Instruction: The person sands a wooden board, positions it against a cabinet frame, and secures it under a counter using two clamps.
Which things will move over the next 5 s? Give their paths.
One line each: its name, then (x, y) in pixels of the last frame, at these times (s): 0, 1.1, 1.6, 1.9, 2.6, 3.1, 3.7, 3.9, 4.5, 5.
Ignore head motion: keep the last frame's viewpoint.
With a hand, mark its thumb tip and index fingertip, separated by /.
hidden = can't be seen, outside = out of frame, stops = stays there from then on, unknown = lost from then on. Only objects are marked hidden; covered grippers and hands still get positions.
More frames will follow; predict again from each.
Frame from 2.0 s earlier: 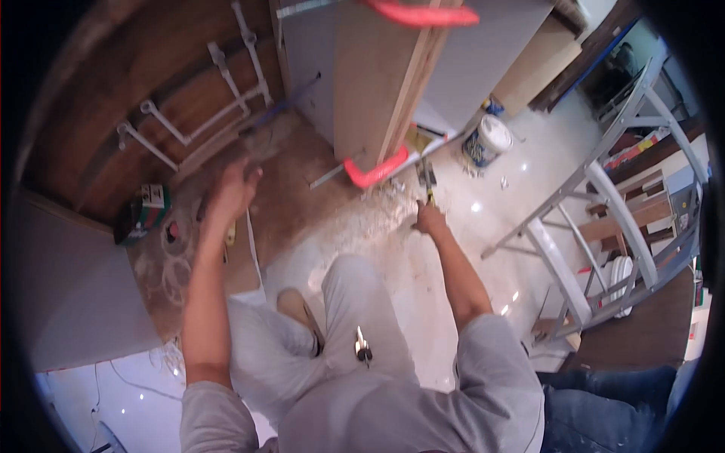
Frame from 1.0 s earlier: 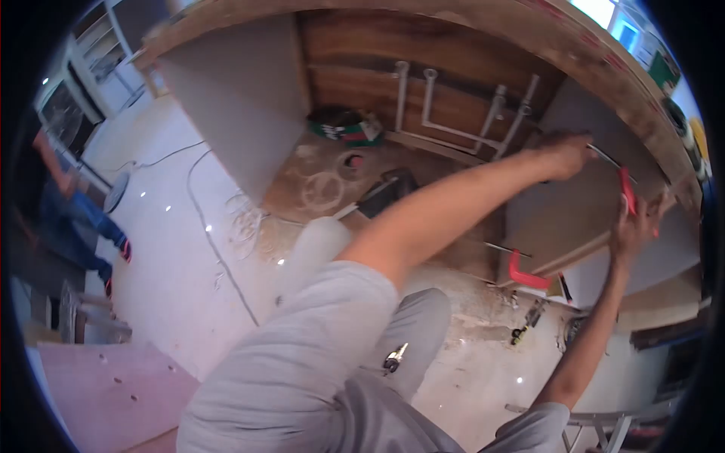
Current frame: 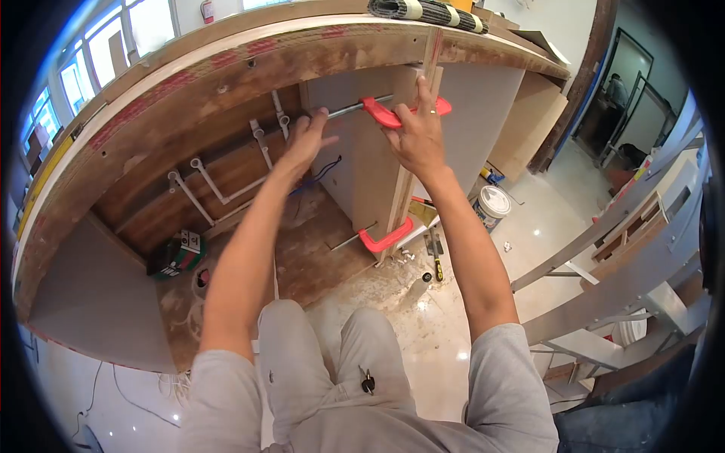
red C-clamp: (387, 118) (399, 121) (397, 122) (408, 130) (394, 123) (391, 122) (390, 123) (390, 122) (404, 123) (393, 122)
left hand: (322, 110)/(328, 108) (319, 83)/(334, 88) (342, 111)/(355, 98) (306, 124)/(316, 107) (319, 121)/(335, 93) (308, 110)/(338, 122) (325, 110)/(342, 116) (329, 113)/(336, 97) (332, 87)/(333, 92) (300, 120)/(307, 113)
right hand: (388, 124)/(398, 110) (464, 97)/(440, 93) (461, 101)/(446, 100) (448, 103)/(443, 98) (444, 102)/(436, 95) (448, 104)/(439, 97) (451, 103)/(435, 101) stops

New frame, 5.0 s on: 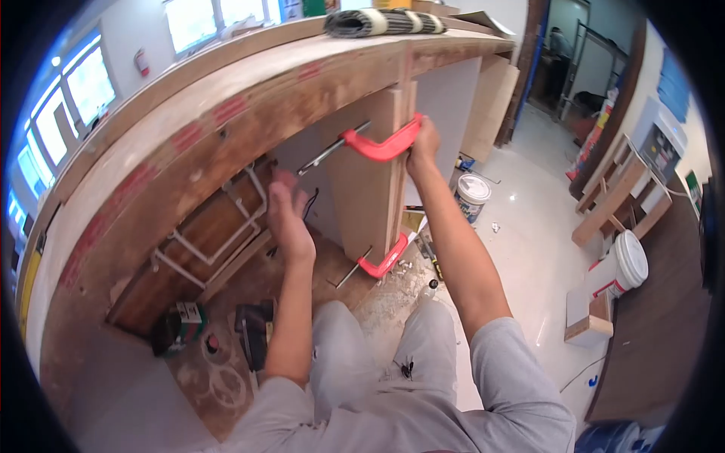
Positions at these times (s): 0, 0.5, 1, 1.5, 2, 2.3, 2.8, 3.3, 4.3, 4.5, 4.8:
left hand: (285, 178)/(287, 164) (315, 153)/(327, 152) (311, 175)/(307, 136) (284, 158)/(305, 149) (297, 155)/(315, 147) (270, 176)/(287, 160) (286, 164)/(308, 162) (307, 160)/(312, 165) (253, 173)/(292, 143) (288, 160)/(309, 140) (291, 182)/(304, 168)
right hand: (424, 117)/(411, 117) (425, 118)/(410, 119) (423, 116)/(407, 119) (424, 118)/(410, 119) (418, 118)/(408, 120) (423, 117)/(414, 116) (423, 119)/(411, 118) (424, 119)/(427, 112) (268, 186)/(275, 182) (276, 175)/(277, 166) (277, 178)/(281, 166)

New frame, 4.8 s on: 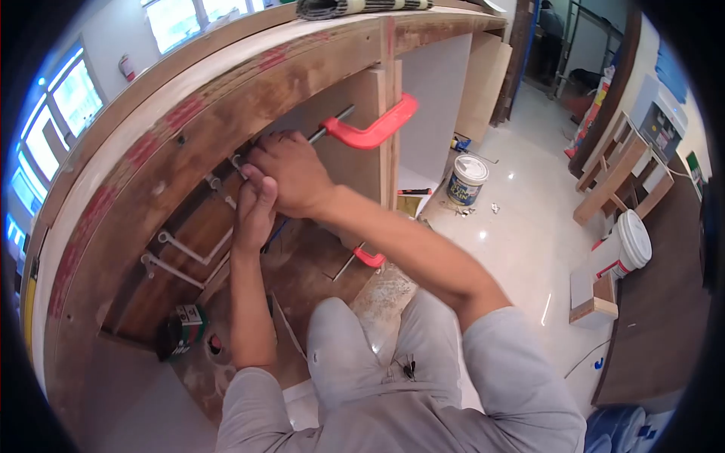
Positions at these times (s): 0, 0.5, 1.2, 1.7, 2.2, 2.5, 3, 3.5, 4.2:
red C-clamp: (362, 137) hidden hidden hidden hidden (357, 144) (307, 147) (365, 136) (361, 138)
left hand: (267, 181)/(281, 164) (249, 174)/(271, 158) (261, 164)/(269, 156) (265, 158)/(269, 147) (240, 170)/(250, 150) (231, 127)/(238, 114) (250, 116)/(266, 110) (245, 157)/(257, 126) (262, 124)/(286, 132)
right hand: (252, 178)/(257, 163) (298, 175)/(282, 154) (294, 171)/(269, 160) (289, 168)/(269, 157) (284, 176)/(282, 168) (283, 179)/(297, 169) (292, 181)/(301, 175) (249, 171)/(258, 155) (266, 156)/(275, 148)

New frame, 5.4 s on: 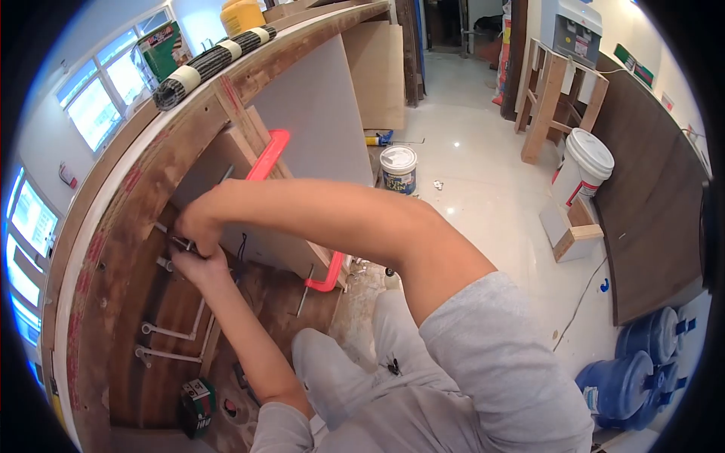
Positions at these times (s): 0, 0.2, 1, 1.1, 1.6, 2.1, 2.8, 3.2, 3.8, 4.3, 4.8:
red C-clamp: (266, 159) (267, 158) (245, 192) (246, 191) (250, 184) (242, 193) (247, 186) (245, 192) stops
left hand: (173, 234)/(177, 217) (170, 235)/(175, 218) (152, 221)/(158, 207) (150, 219)/(159, 205) (163, 258)/(169, 234) (158, 240)/(166, 213) (157, 250)/(180, 226) (179, 208)/(201, 214) (182, 222)/(205, 221) (169, 239)/(189, 220) (169, 217)/(191, 222)
right hand: (204, 244)/(204, 242) (200, 244)/(202, 241) (198, 262)/(201, 250) (198, 262)/(201, 249) (185, 263)/(190, 258) (169, 239)/(175, 229) (187, 221)/(178, 206) (277, 132)/(276, 130) (277, 135)/(268, 138) (276, 134)/(270, 135) (276, 137)/(269, 141)

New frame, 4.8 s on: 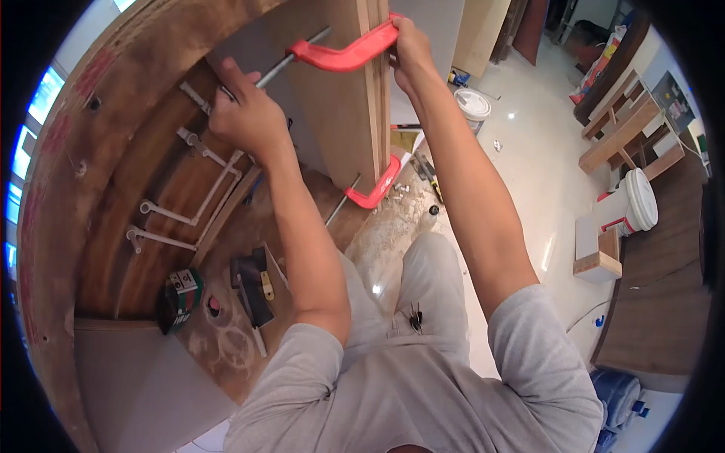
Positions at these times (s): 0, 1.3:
red C-clamp: (338, 59) (365, 52)
left hand: (227, 59)/(252, 77) (307, 207)/(323, 204)

